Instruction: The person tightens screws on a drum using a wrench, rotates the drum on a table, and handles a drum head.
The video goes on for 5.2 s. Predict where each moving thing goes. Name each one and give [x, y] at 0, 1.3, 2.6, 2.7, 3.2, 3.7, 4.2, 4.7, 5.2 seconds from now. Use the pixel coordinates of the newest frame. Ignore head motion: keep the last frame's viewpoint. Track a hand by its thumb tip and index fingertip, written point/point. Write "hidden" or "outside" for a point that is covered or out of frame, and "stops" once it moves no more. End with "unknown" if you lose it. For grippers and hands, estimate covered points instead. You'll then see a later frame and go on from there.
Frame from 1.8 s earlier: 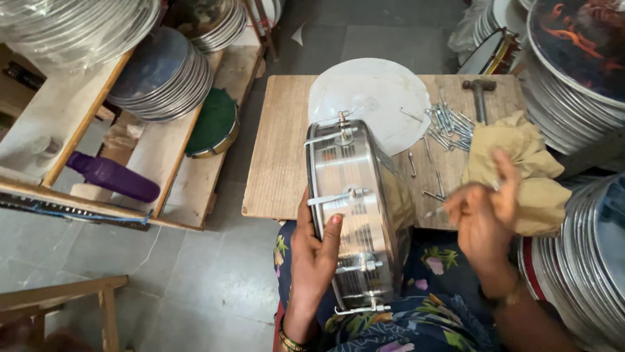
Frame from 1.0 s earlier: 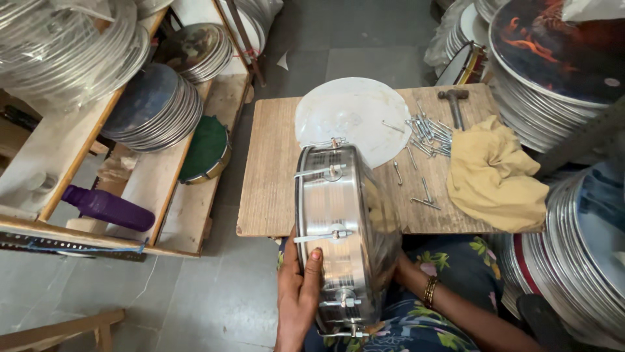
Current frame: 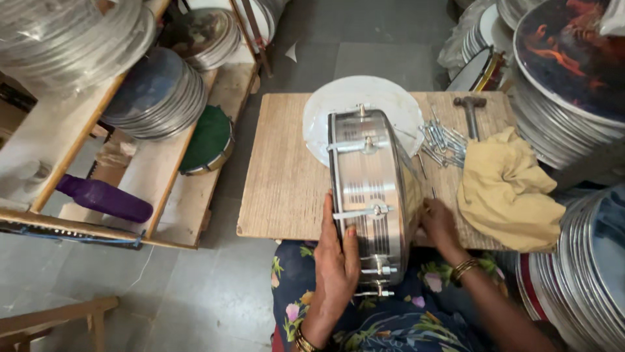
chrome snare drum: [373, 200] [395, 193] [398, 200] stops
small steel wrench: hidden [472, 231] [480, 264] [464, 270] [448, 200] [458, 257] [462, 256] [453, 204] [458, 265]
left hand: [347, 227]/[325, 196] [385, 240]/[363, 201] [386, 251]/[362, 211] [385, 249]/[363, 209] [382, 247]/[358, 209] [384, 250]/[361, 209] stops
right hand: [423, 208]/[425, 202] [473, 231]/[483, 209] [477, 288]/[467, 279] [451, 291]/[457, 293] [458, 179]/[457, 151] [451, 240]/[454, 230] [462, 248]/[482, 236] [460, 189]/[477, 137] [447, 263]/[463, 268]

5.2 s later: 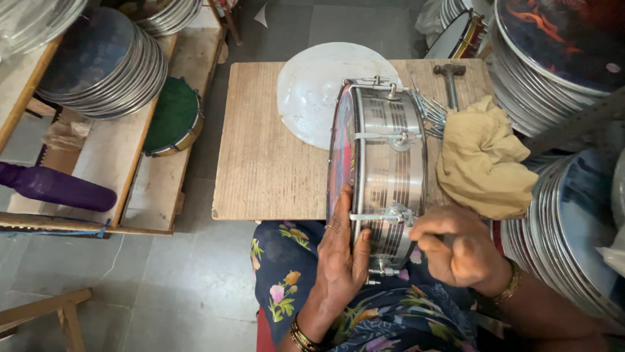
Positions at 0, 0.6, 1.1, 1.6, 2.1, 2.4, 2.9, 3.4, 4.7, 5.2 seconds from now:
small steel wrench: [439, 238] [457, 172] [432, 199] [435, 236] [436, 189] [433, 229] [440, 222] [420, 191] stops
right hand: [428, 235]/[444, 240] [452, 165]/[478, 113] [427, 196]/[446, 154] [425, 235]/[418, 227] [435, 181]/[445, 136] [419, 228]/[428, 205] [426, 221]/[445, 201] [421, 184]/[426, 137] [419, 181]/[421, 136] [416, 182]/[419, 140]

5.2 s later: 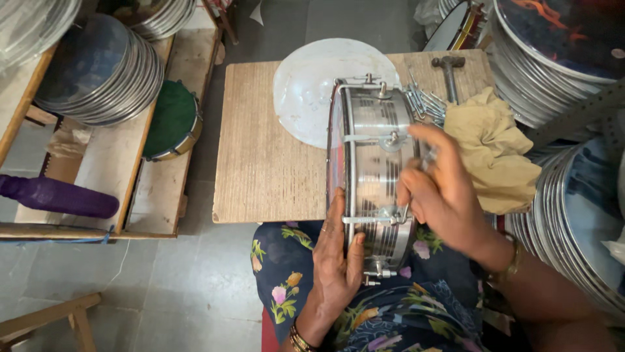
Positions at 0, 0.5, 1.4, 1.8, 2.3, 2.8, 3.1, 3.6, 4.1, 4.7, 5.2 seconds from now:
small steel wrench: [417, 186] [424, 231] [420, 199] [433, 224] [418, 187] [431, 224] [426, 187] [430, 220] [424, 183] [422, 243] [423, 186]
right hand: [412, 180]/[414, 138] [412, 232]/[413, 226] [411, 201]/[412, 165] [422, 221]/[432, 214] [422, 184]/[418, 146] [428, 223]/[431, 204] [423, 179]/[424, 138] [426, 217]/[426, 204] [418, 178]/[420, 138] [402, 245]/[410, 255] [417, 181]/[414, 138]

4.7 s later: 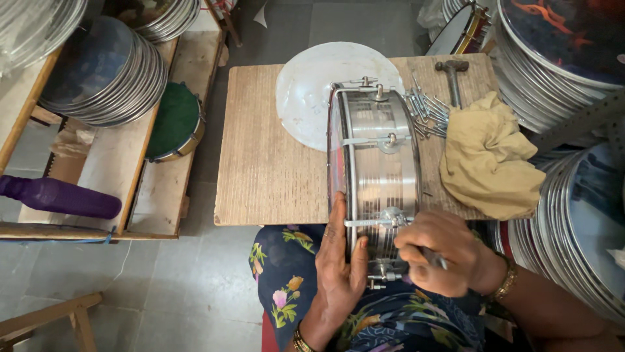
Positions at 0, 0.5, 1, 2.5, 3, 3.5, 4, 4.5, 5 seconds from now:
chrome snare drum: [374, 183] [378, 181] [375, 183] [379, 179] [379, 188] [381, 207] [373, 210] stops
small steel wrench: [425, 249] [426, 191] [427, 246] [438, 200] [421, 197] [420, 247] [463, 233] [424, 201] [436, 250]
left hand: [360, 238]/[336, 200] [366, 240]/[344, 202] [363, 237]/[339, 199] [371, 237]/[350, 198] [364, 240]/[338, 198] [367, 210]/[335, 163] [358, 248]/[327, 212] [366, 255]/[340, 233] [366, 255]/[341, 231]
right hand: [405, 251]/[414, 262] [420, 186]/[417, 144] [413, 253]/[416, 259] [438, 199]/[455, 159] [414, 201]/[418, 154] [409, 257]/[405, 222] [457, 237]/[505, 219] [424, 189]/[432, 141] [426, 250]/[409, 235]

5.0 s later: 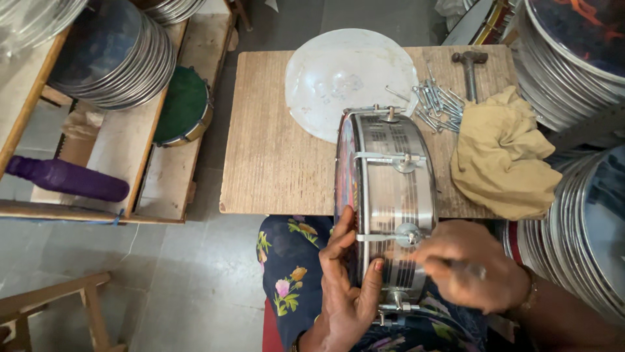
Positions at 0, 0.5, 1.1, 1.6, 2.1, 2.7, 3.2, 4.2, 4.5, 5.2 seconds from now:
small steel wrench: [451, 262] [469, 281] [479, 254] [475, 260] [459, 191] [446, 209] [442, 200] [470, 253] [444, 204] [446, 202]
right hand: [440, 260]/[424, 245] [452, 286]/[463, 300] [472, 248]/[503, 240] [460, 253]/[452, 250] [463, 178]/[470, 133] [453, 190]/[459, 141] [444, 188]/[445, 145] [464, 252]/[484, 228] [451, 183]/[449, 143] [448, 181]/[444, 144]

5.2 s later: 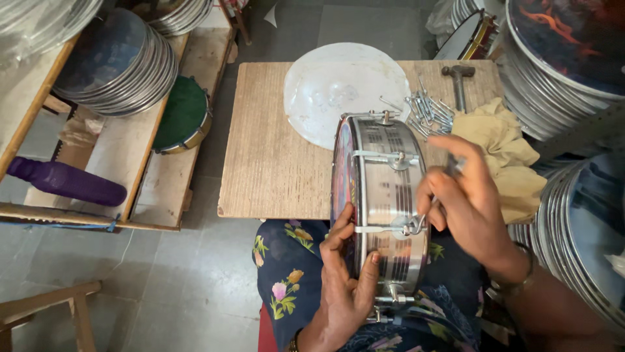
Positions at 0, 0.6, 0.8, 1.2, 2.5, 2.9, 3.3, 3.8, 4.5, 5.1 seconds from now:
small steel wrench: [436, 196] [441, 236] [433, 201] [445, 245] [438, 206] [441, 211] [449, 262] [433, 202] [429, 199] [450, 263]
right hand: [437, 175]/[433, 142] [437, 232]/[439, 210] [434, 186]/[426, 154] [437, 242]/[446, 223] [447, 202]/[448, 167] [442, 201]/[447, 164] [432, 257]/[422, 255] [431, 197]/[429, 157] [428, 193]/[421, 157] [437, 281]/[445, 279]

